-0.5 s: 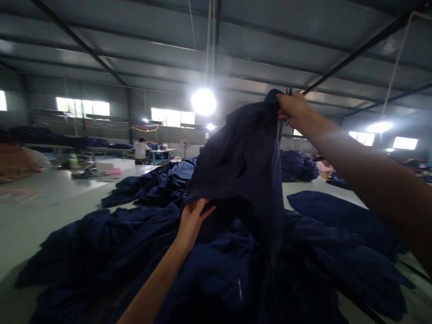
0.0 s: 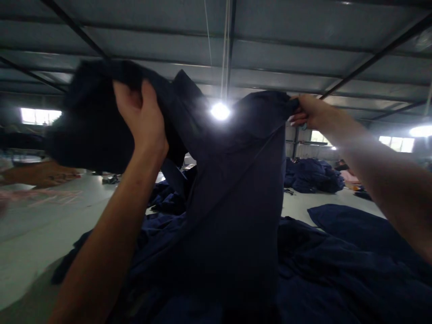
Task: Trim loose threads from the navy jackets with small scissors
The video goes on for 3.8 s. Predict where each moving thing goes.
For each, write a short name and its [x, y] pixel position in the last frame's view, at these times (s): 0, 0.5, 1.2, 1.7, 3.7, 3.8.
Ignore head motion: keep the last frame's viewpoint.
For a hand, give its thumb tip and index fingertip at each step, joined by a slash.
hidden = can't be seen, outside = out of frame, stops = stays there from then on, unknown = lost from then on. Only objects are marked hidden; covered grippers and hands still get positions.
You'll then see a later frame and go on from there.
navy jacket with white label: [226, 193] [245, 259] [242, 280] [249, 291] [235, 250] [235, 250]
left hand: [148, 77]/[143, 61] [282, 219]/[283, 211] [216, 254]/[218, 263] outside [171, 228]/[164, 232] [169, 250]/[160, 261]

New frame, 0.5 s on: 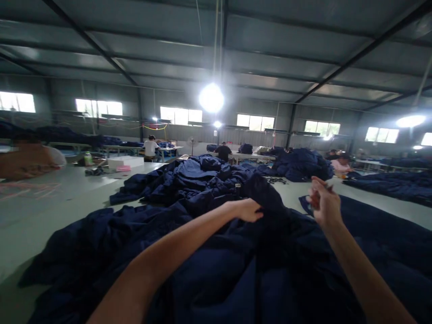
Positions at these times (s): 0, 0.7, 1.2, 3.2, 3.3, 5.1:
navy jacket with white label: [236, 252] [233, 272] [241, 283] [227, 242] [227, 242] [237, 298]
left hand: [276, 210]/[278, 202] [205, 249]/[208, 258] outside [156, 223]/[150, 226] [154, 246]/[144, 258] outside
right hand: [303, 178]/[301, 179] [288, 193]/[290, 191] [305, 212]/[306, 209] unknown

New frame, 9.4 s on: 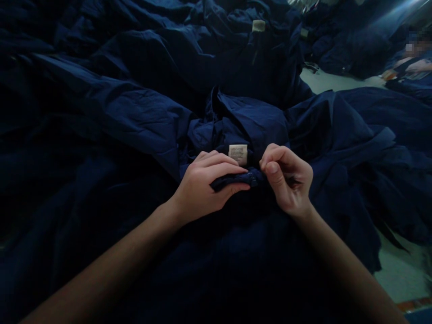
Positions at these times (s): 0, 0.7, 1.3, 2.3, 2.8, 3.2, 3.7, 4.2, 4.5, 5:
small thread scissors: [290, 181] [326, 171] [260, 178] [257, 177] [269, 171] [275, 175] [269, 179] [262, 172] [258, 175] [256, 176]
left hand: [249, 186]/[245, 174] [247, 181]/[244, 173] [245, 181]/[242, 184] [245, 182]/[243, 184] [237, 177]/[244, 173] [240, 180]/[241, 174] [254, 196]/[245, 180] [256, 193]/[241, 183] [257, 198]/[238, 189] [256, 196]/[240, 190]
right hand: [264, 163]/[262, 175] [300, 216]/[279, 143] [255, 185]/[244, 175] [253, 176]/[246, 175] [252, 206]/[252, 175] [260, 184]/[262, 175] [245, 183]/[256, 176] [255, 184]/[250, 167] [249, 182]/[248, 170] [249, 181]/[245, 172]

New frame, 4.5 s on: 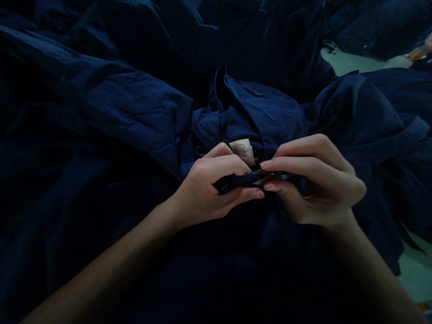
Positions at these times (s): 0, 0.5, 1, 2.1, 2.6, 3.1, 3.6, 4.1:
small thread scissors: [273, 177] [271, 178] [297, 166] [284, 206] [290, 196] [297, 189] [297, 188] [303, 187]
left hand: [270, 203]/[247, 190] [268, 200]/[249, 192] [269, 199]/[247, 191] [265, 200]/[253, 176] [254, 184]/[256, 178] [266, 188]/[255, 183] [267, 213]/[248, 184] [269, 210]/[249, 175]
right hand: [261, 184]/[262, 171] [261, 182]/[257, 173] [284, 172]/[280, 156] [276, 192]/[274, 191] [266, 179]/[279, 183] [265, 183]/[280, 174] [266, 195]/[268, 179] [260, 182]/[264, 179]

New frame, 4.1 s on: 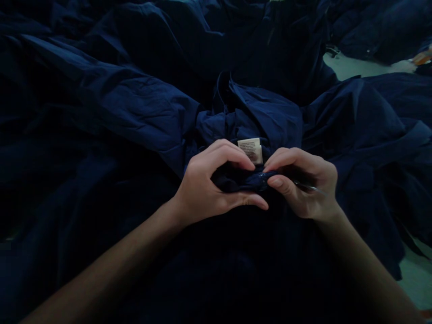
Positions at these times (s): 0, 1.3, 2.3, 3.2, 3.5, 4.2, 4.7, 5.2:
navy jacket with white label: [243, 180] [252, 178] [250, 176] [252, 182] [250, 182] [243, 178] [244, 179] [244, 182]
small thread scissors: [304, 186] [332, 197] [331, 196] [314, 189] [307, 187] [297, 173] [298, 175] [293, 178]
left hand: [270, 209]/[251, 175] [228, 165]/[221, 179] [233, 181]/[250, 173] [246, 194]/[262, 170] [252, 173]/[248, 186] [259, 188]/[258, 173] [249, 160]/[254, 169] [254, 170]/[249, 186]
right hand: [262, 181]/[265, 179] [290, 173]/[293, 180] [287, 173]/[292, 184] [267, 173]/[280, 189] [275, 188]/[265, 181] [258, 176]/[263, 183] [267, 165]/[271, 182] [263, 179]/[267, 182]

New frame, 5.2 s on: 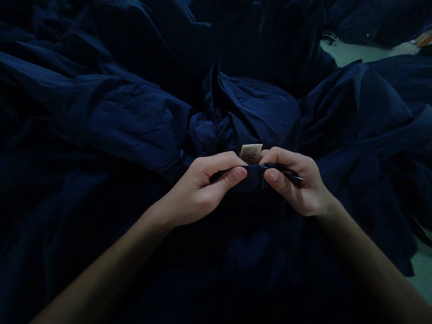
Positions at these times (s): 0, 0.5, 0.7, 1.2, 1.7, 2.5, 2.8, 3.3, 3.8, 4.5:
navy jacket with white label: [240, 184] [240, 178] [239, 177] [237, 178] [238, 179] [247, 179] [244, 186] [241, 178] stops
small thread scissors: [292, 177] [295, 172] [292, 163] [271, 172] [267, 174] [295, 167] [277, 179] [283, 159] [292, 168] [283, 207]
left hand: [250, 170]/[246, 188] [252, 184]/[256, 193] [249, 179]/[253, 185] [244, 176]/[250, 188] [248, 177]/[254, 186] [240, 162]/[253, 166] [259, 172]/[254, 176] [256, 187]/[254, 183] [264, 187]/[260, 183] [264, 190]/[250, 185]
right hand: [259, 181]/[265, 182] [261, 178]/[272, 161] [309, 162]/[280, 149] [259, 180]/[256, 166] [255, 180]/[258, 172] [270, 177]/[263, 165] [249, 195]/[255, 174] [257, 167]/[264, 151] [267, 167]/[273, 158] [255, 179]/[260, 180]

